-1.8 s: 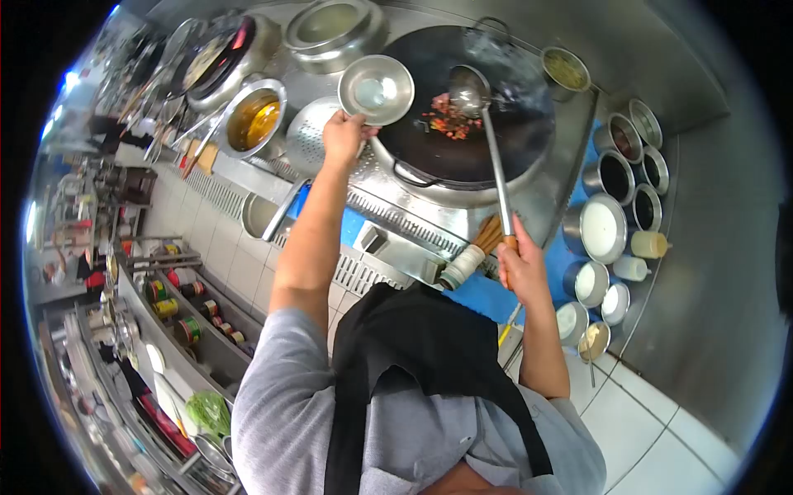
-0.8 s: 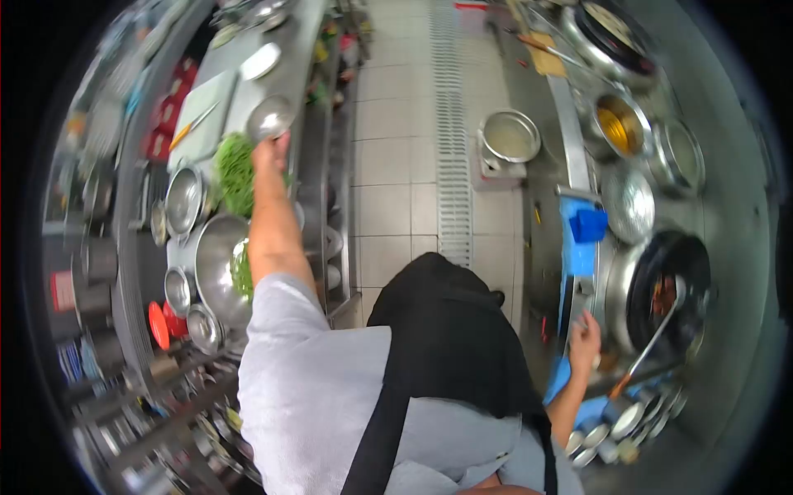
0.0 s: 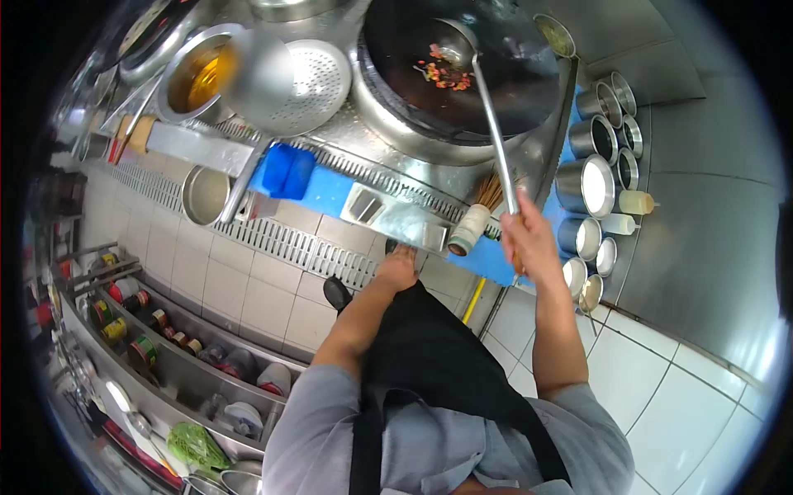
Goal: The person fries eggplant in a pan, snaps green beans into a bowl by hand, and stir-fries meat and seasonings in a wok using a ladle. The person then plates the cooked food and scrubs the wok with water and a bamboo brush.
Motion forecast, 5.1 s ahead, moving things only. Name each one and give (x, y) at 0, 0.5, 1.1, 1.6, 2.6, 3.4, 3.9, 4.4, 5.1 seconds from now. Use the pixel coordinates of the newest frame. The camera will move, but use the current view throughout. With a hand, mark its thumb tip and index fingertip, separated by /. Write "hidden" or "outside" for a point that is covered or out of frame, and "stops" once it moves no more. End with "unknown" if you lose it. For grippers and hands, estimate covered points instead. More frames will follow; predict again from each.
long steel ladle with wooden grip: (489, 114) (502, 103) (508, 127) (508, 127) (508, 127) (499, 133) (488, 124) (476, 119) (488, 120)
translucent white squeeze bottle: (618, 224) (618, 224) (622, 220) (647, 216) (345, 174) (381, 64) (382, 39) (358, 24) (329, 22)
left hand: (416, 271)/(411, 250) (422, 265)/(418, 248) (455, 150)/(461, 123) (486, 155)/(502, 116) (402, 197)/(371, 158) (374, 90)/(374, 48) (363, 40)/(370, 25) (327, 22)/(338, 7) (298, 27)/(307, 13)
right hand: (505, 221)/(509, 194) (537, 208)/(540, 172) (628, 208)/(648, 210) (656, 215)/(675, 215) (613, 181)/(613, 179) (521, 229)/(516, 201) (506, 224)/(506, 189) (500, 220)/(500, 185) (483, 204)/(500, 174)

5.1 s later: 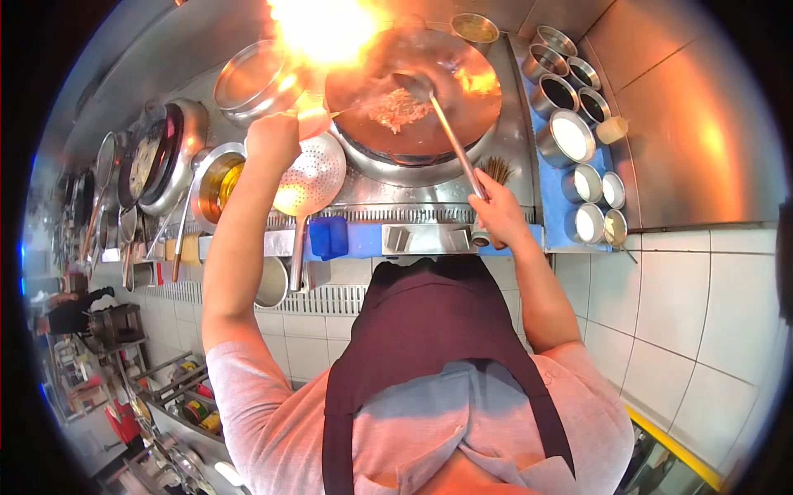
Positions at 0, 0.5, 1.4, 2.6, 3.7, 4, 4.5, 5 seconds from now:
long steel ladle with wooden grip: (451, 135) (440, 136) (479, 134) (448, 128) (467, 117) (452, 120) (451, 121) (461, 100)
translucent white squeeze bottle: (306, 123) (325, 119) (596, 109) (606, 161) stops
left hand: (288, 136)/(288, 124) (331, 145)/(311, 131) (618, 135)/(606, 111) (448, 273)/(438, 266) (453, 255)/(445, 241) (437, 238)/(439, 234) (432, 244)/(438, 239) (431, 245)/(435, 243)
right hand: (471, 199)/(475, 171) (491, 199)/(487, 168) (540, 197)/(534, 169) (507, 183)/(495, 157) (485, 177)/(488, 148) (488, 180)/(484, 151) (495, 175)/(486, 149) (491, 153)/(486, 124)

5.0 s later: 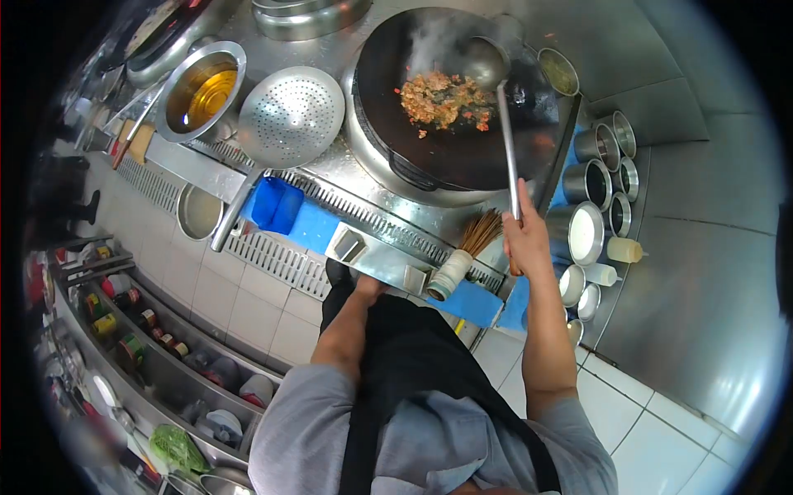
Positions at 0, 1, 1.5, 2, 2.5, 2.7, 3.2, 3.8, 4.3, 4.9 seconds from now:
long steel ladle with wooden grip: (508, 139) (180, 261) (190, 249) (162, 282) (427, 195) (472, 176) (481, 162) (430, 168) (483, 156) (535, 187)
left hand: (382, 260)/(387, 258) (231, 357)/(233, 356) (222, 377)/(223, 377) (204, 334)/(205, 332) (268, 256)/(269, 243) (382, 224)/(386, 200) (440, 205)/(428, 199) (333, 232)/(337, 209) (251, 246)/(255, 233) (403, 319)/(407, 307)
right hand: (507, 218)/(520, 183) (211, 303)/(206, 273) (196, 281)/(209, 256) (196, 339)/(198, 306) (425, 320)/(437, 251) (460, 260)/(475, 211) (480, 260)/(498, 217) (426, 286)/(446, 239) (451, 236)/(487, 207) (511, 264)/(527, 226)

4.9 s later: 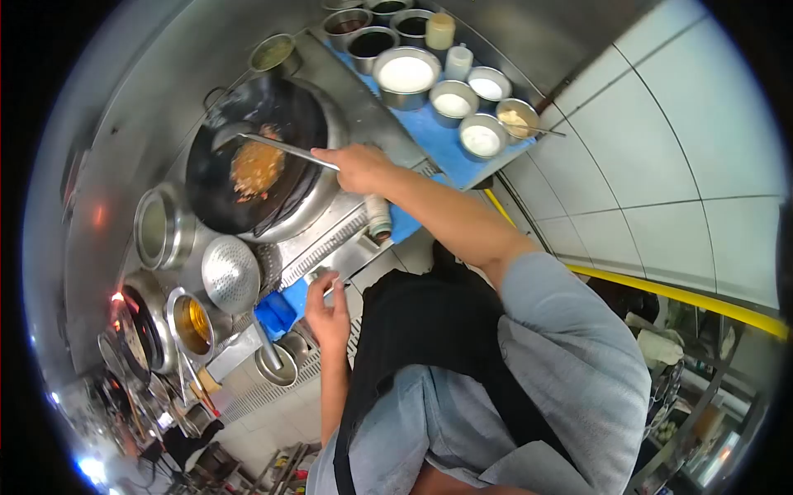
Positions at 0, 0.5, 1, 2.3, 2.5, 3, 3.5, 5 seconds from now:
long steel ladle with wooden grip: (283, 146) (587, 204) (566, 208) (570, 187) (569, 185) (556, 176) (556, 168) (279, 168)
small metal seasoning spoon: (538, 130) (527, 133) (498, 113) (461, 144) (450, 140) (437, 107) (427, 107) hidden
left hand: (339, 283)/(334, 275) (535, 145)/(537, 132) (503, 106)/(495, 108) (466, 138)/(463, 143) (452, 131)/(454, 137) (442, 106)/(440, 109) (429, 100)/(432, 102) (394, 265)/(389, 254)
right hand: (346, 176)/(321, 153) (580, 289)/(575, 277) (564, 270)/(560, 257) (581, 259)/(573, 233) (583, 259)/(574, 233) (576, 248)/(564, 222) (574, 235)/(562, 211) (323, 195)/(310, 167)

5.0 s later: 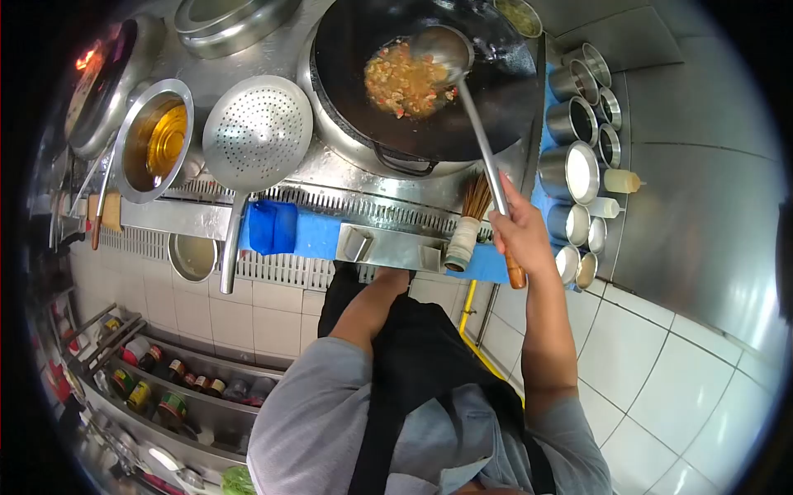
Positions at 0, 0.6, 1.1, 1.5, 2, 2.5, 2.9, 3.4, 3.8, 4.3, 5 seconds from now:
long steel ladle with wooden grip: (480, 136) (456, 136) (590, 179) (594, 186) (615, 198) (497, 145) (619, 155) (620, 156) (623, 156) (609, 154) (603, 162)
left hand: (404, 274)/(405, 258) (400, 249)/(401, 227) (452, 187)/(443, 186) (464, 184)/(453, 184) (459, 183)/(449, 184) (421, 218)/(420, 191) (314, 310)/(307, 302) (330, 312)/(325, 311) (339, 302)/(333, 301) (324, 303)/(317, 302) (302, 320)/(300, 320)
right hand: (495, 217)/(503, 176) (488, 237)/(495, 190) (554, 243)/(568, 220) (573, 232)/(583, 216) (592, 241)/(599, 217) (501, 220)/(506, 180) (592, 185)/(597, 170) (602, 174)/(602, 165) (605, 178)/(607, 166) (597, 216)/(597, 187) (571, 197)/(586, 181)

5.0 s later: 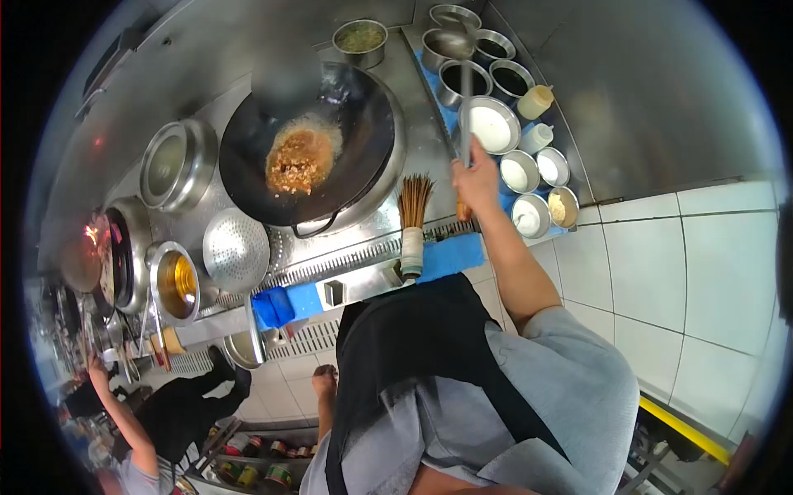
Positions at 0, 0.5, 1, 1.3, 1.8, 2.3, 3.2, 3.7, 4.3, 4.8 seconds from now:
long steel ladle with wooden grip: (466, 109) (513, 119) (515, 120) (486, 125) (340, 191) (346, 176) (364, 205) (395, 121) (362, 172) (338, 224)
yellow-topped sauce squeeze bottle: (535, 103) (535, 103) (535, 103) (535, 103) (535, 103) (535, 103) (538, 101) (529, 79) (274, 149) (214, 212)
left hand: (330, 365)/(330, 366) (328, 332)/(328, 333) (331, 351)/(333, 354) (329, 350)/(329, 354) (316, 351)/(316, 351) (288, 345)/(287, 343) (547, 121)/(535, 81) (543, 92)/(532, 61) (274, 192)/(243, 164) (197, 241)/(197, 227)
right hand: (456, 162)/(466, 136) (495, 150)/(496, 142) (497, 147)/(501, 136) (482, 183)/(484, 158) (374, 241)/(371, 206) (382, 237)/(379, 199) (444, 244)/(431, 234) (436, 189)/(429, 167) (414, 238)/(397, 205) (380, 292)/(371, 251)

